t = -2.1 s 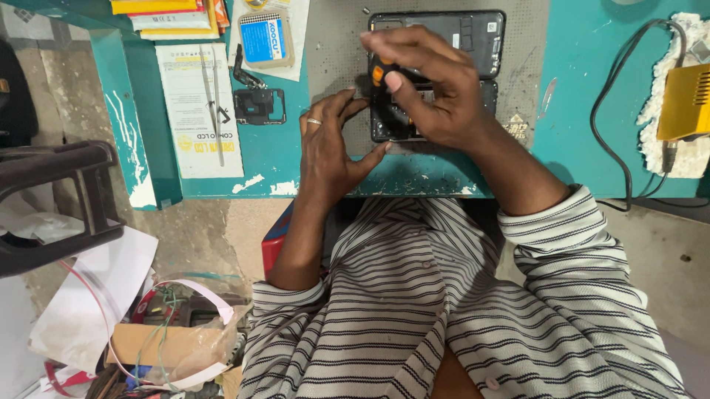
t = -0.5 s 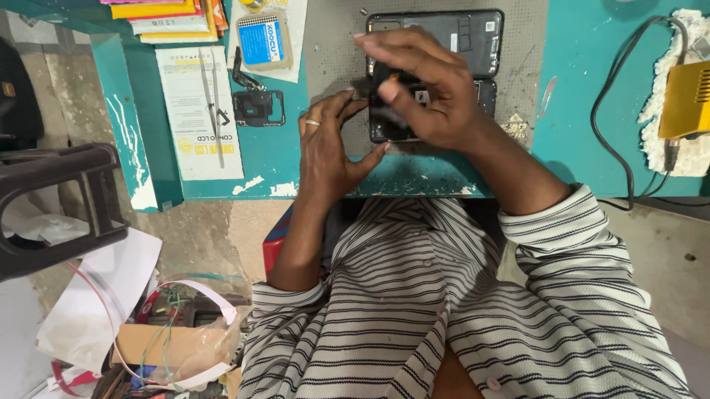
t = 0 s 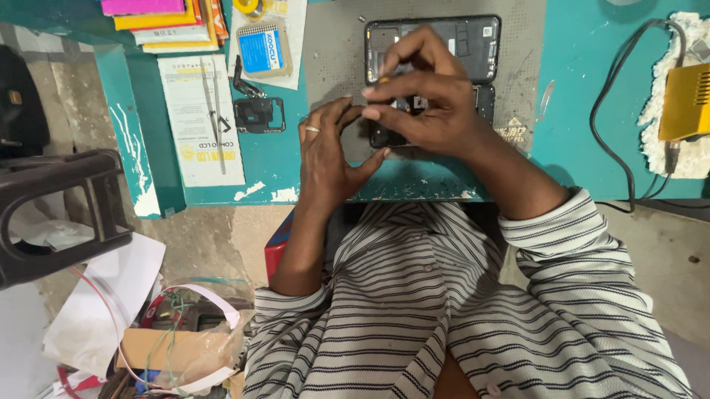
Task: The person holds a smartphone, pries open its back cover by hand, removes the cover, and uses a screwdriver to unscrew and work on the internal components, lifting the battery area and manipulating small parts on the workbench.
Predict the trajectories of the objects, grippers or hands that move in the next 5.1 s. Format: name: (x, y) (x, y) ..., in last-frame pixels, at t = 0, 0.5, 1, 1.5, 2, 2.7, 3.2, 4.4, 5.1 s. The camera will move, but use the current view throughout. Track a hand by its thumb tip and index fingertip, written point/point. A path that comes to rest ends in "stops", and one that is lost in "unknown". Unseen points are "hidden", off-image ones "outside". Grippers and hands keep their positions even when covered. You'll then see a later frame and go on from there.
black and orange screwdriver: (383, 89) (379, 84) (375, 85) (374, 81) (375, 76) (436, 52) (432, 56) (420, 79) (427, 59)
right hand: (374, 106)/(364, 80) (380, 94)/(370, 65) (374, 98)/(363, 68) (373, 102)/(362, 65) (375, 91)/(371, 43) (419, 68)/(448, 21) (416, 70)/(443, 24) (409, 104)/(430, 63) (429, 70)/(428, 29)

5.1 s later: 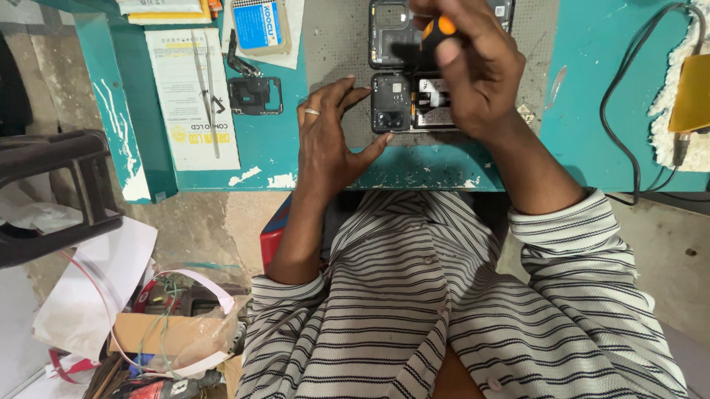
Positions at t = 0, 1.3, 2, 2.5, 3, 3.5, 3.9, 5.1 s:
black and orange screwdriver: (434, 40) (430, 39) (443, 11) (444, 13) (415, 51) (406, 58) (401, 62) (402, 50)
left hand: (388, 137)/(348, 77) (391, 130)/(351, 70) (407, 113)/(376, 64) (406, 106)/(375, 55) (401, 126)/(347, 82) (401, 130)/(350, 90) stops
right hand: (435, 52)/(436, 6) (428, 60)/(430, 18) (444, 26)/outside (445, 23)/outside (400, 70)/(429, 24) (393, 76)/(421, 35) (393, 79)/(411, 39) (406, 67)/(411, 25)

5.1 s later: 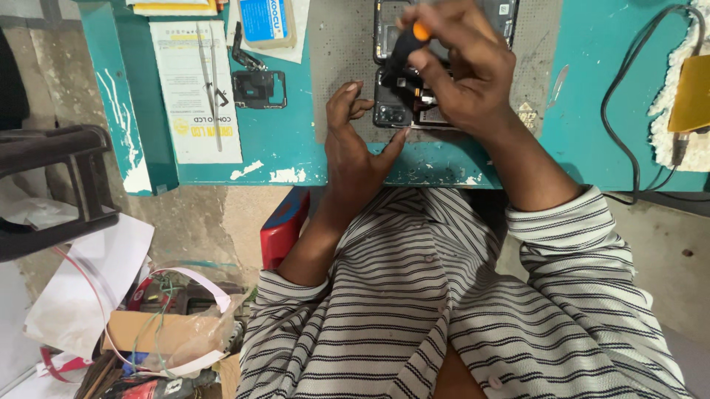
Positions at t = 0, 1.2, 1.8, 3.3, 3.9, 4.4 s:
black and orange screwdriver: (406, 48) (440, 31) (435, 35) (436, 33) (428, 42) (427, 35)
left hand: (406, 129)/(353, 87) (405, 129)/(353, 86) (405, 128)/(353, 86) (404, 129)/(352, 87) (406, 120)/(369, 65) (402, 113)/(377, 57)
right hand: (409, 65)/(415, 22) (420, 51)/(459, 0) (415, 58)/(447, 10) (448, 38)/(448, 13) (414, 57)/(428, 15) (418, 50)/(431, 8)

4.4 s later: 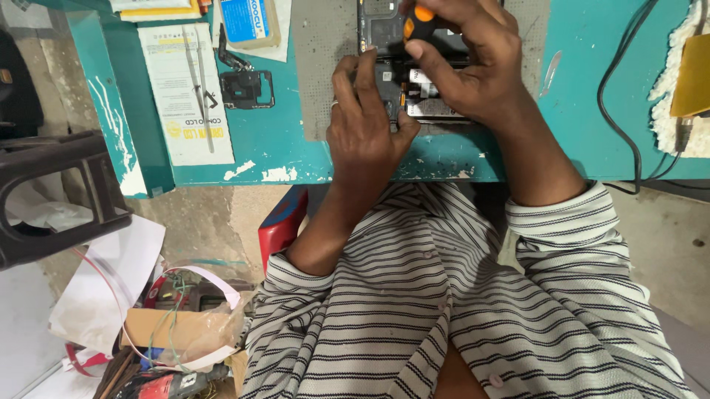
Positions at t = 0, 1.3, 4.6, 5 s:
black and orange screwdriver: (416, 27) hidden (499, 17) (511, 68)
opened smartphone with exposed battery: (427, 91) (421, 92) (406, 99) (406, 95)
black plastic motherboard cover: (384, 89) (378, 21) (391, 14) (391, 14)
left hand: (397, 107)/(368, 52) (385, 42)/outside (421, 133)/(415, 93) (424, 130)/(416, 88)
right hand: (409, 43)/outside outside (531, 11)/outside (484, 79)/(547, 52)

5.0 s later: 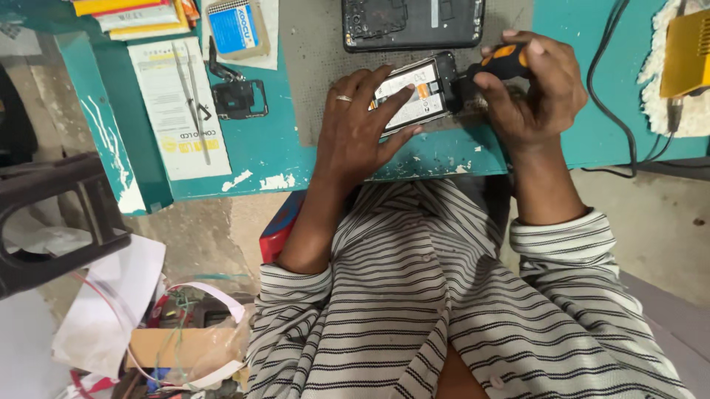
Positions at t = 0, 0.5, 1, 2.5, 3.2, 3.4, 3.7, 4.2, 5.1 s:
black and orange screwdriver: (499, 62) (498, 60) (479, 58) (465, 71) (473, 66) (465, 69) stops
right hand: (473, 75)/(533, 44) (472, 77)/(528, 46) (452, 77)/(489, 38) (454, 77)/(471, 59) (460, 74)/(474, 58) (456, 76)/(464, 58) (451, 81)/(466, 61) (451, 78)/(466, 61) (453, 92)/(472, 68)

